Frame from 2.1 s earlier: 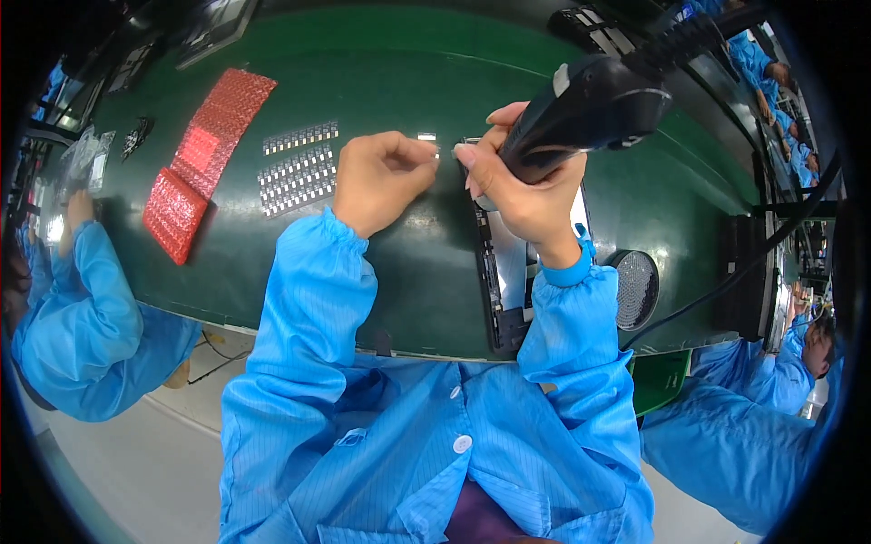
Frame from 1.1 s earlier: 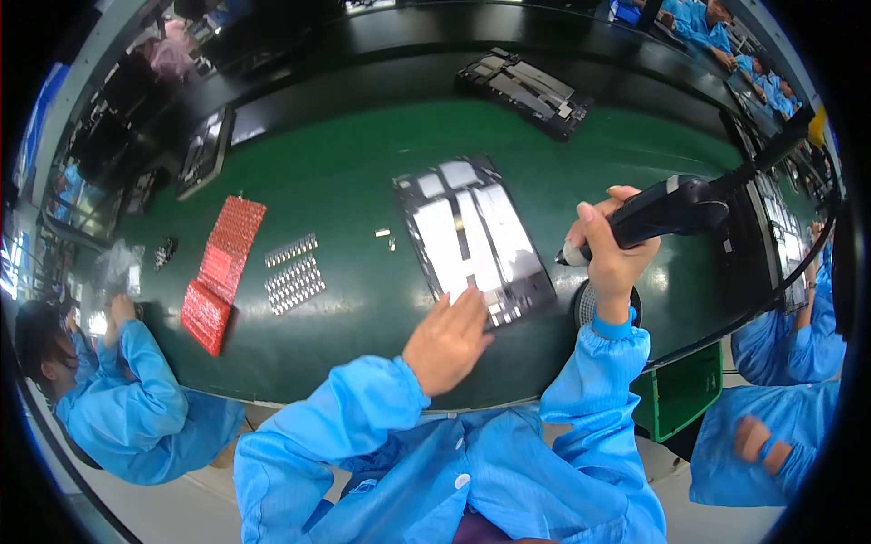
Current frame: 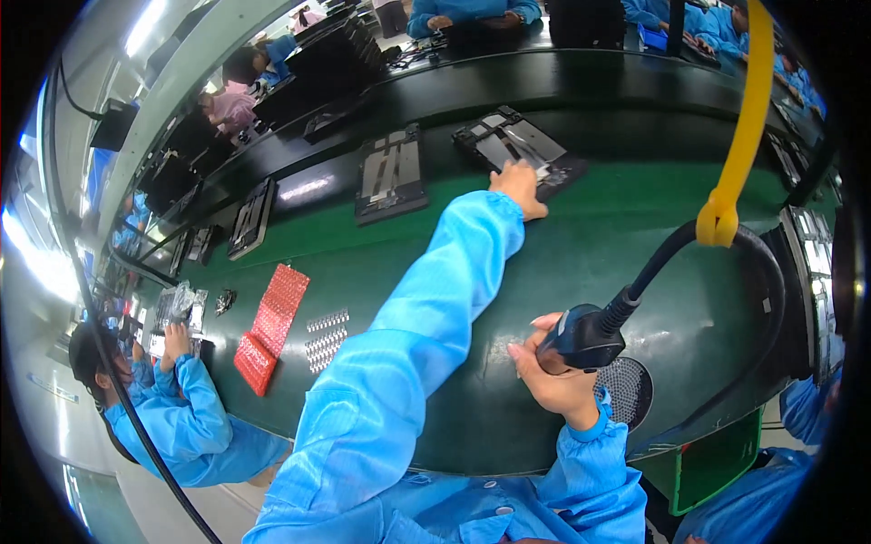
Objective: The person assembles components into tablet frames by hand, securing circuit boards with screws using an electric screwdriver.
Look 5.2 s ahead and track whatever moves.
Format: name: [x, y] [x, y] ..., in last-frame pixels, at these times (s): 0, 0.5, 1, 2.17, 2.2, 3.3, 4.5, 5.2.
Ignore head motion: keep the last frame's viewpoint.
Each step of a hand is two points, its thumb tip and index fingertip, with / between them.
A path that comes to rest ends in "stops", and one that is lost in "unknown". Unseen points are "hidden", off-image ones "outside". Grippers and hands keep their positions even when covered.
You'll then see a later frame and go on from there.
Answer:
black electric screwdriver: [578, 340] [658, 308] [703, 326] [683, 305] [683, 303] [491, 248] [520, 262] [694, 311]
black tablet frame with silver panels: [519, 150] [493, 231] [504, 360] stops
left hand: [541, 206]/[531, 175] [469, 280]/[482, 246] [485, 454]/[491, 428] [427, 364]/[427, 354] [427, 363]/[427, 354] [471, 321]/[468, 320] [415, 311]/[410, 302] [428, 321]/[426, 315]
right hand: [508, 353]/[530, 328] [580, 320]/[618, 269] [635, 321]/[660, 303] [623, 307]/[645, 288] [622, 305]/[644, 286] [432, 279]/[450, 250] [445, 293]/[460, 257] [634, 311]/[657, 291]

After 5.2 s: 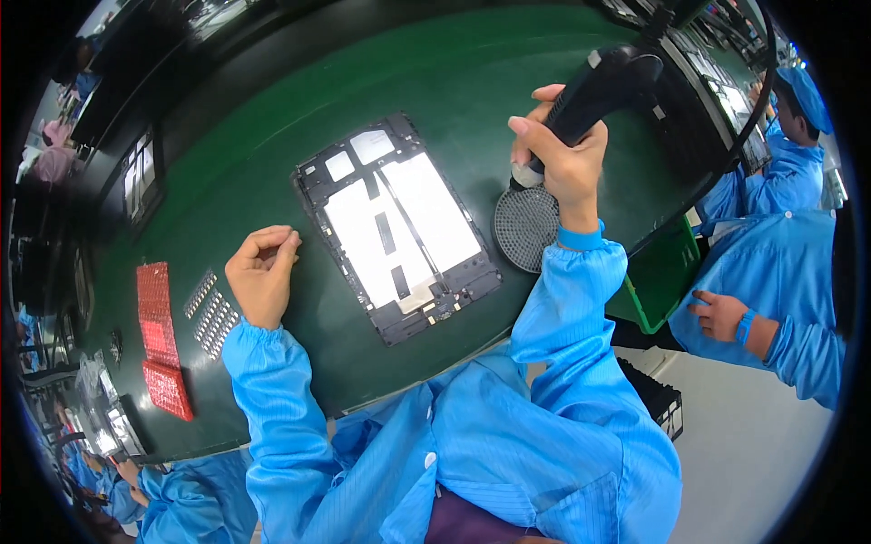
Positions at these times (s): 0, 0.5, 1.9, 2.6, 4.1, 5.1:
black electric screwdriver: [588, 102] [580, 99] [325, 81] [311, 120] [435, 125] [606, 105]
black tablet frame with silver panels: [397, 228] [397, 228] [397, 228] [397, 228] [251, 80] [257, 81]
left hand: [293, 236]/[288, 232] [294, 238]/[288, 234] [367, 262]/[363, 251] [350, 252]/[351, 243] [255, 133]/[257, 128] unknown
right hand: [518, 121]/[536, 95] [504, 124]/[524, 99] [280, 149]/[292, 116] [270, 200]/[269, 167] [377, 164]/[390, 127] [535, 118]/[554, 96]

